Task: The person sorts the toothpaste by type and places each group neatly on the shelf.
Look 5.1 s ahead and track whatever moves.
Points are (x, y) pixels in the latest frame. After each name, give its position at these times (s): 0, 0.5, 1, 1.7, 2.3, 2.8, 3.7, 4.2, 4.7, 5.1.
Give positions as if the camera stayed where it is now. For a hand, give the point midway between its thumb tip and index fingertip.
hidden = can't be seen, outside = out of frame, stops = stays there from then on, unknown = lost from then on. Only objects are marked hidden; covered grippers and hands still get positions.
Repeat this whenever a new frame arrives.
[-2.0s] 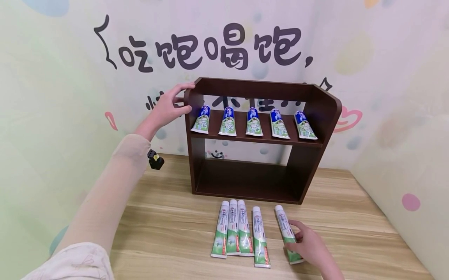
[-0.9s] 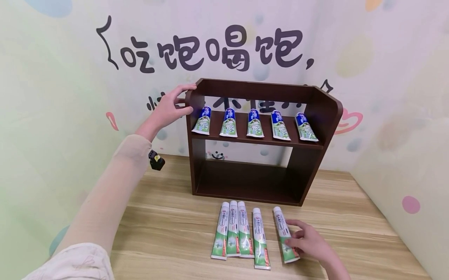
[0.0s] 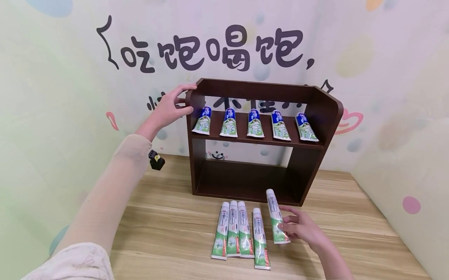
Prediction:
white and green toothpaste tube: (276, 217) (266, 202) (256, 188) (245, 175) (233, 170) (223, 166) (210, 170) (206, 172) (204, 174) (204, 176)
right hand: (277, 215) (268, 201) (258, 187) (248, 176) (236, 169) (225, 168) (212, 171) (207, 176) (206, 179) (206, 182)

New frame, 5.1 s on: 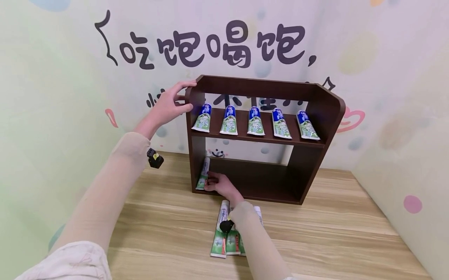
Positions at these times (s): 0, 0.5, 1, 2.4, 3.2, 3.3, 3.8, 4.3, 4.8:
right hand: (206, 180) (206, 181) (205, 181) (205, 181) (204, 179) (204, 178) (209, 175) (220, 179) (236, 189)

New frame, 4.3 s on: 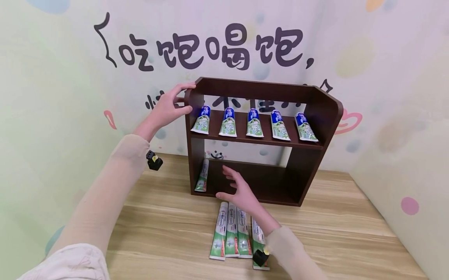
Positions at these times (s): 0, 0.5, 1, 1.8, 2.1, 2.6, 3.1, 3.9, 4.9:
white and green toothpaste tube: (258, 240) (258, 240) (258, 240) (258, 240) (258, 240) (258, 238) (256, 238) (261, 237) (258, 225)
right hand: (219, 180) (236, 191) (249, 202) (256, 221) (256, 227) (254, 231) (252, 233) (258, 230) (255, 217)

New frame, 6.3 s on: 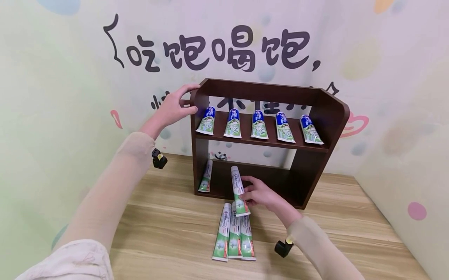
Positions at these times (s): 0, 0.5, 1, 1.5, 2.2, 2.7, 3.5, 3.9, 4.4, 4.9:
white and green toothpaste tube: (239, 191) (233, 181) (228, 174) (224, 165) (227, 166) (223, 173) (223, 176) stops
right hand: (239, 187) (234, 178) (229, 171) (226, 163) (229, 163) (226, 170) (223, 174) stops

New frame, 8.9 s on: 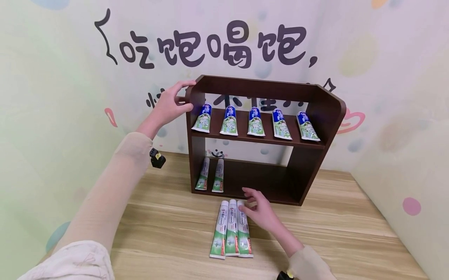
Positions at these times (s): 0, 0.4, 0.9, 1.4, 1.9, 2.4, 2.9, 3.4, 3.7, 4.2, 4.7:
white and green toothpaste tube: (243, 229) (243, 229) (243, 229) (242, 228) (242, 228) (244, 224) (246, 215) (245, 204) (244, 194) (243, 185) (241, 174)
right hand: (239, 198) (241, 208) (239, 216) (239, 216) (239, 216) (241, 212) (243, 203) (243, 192) (243, 183) (242, 174) (241, 165)

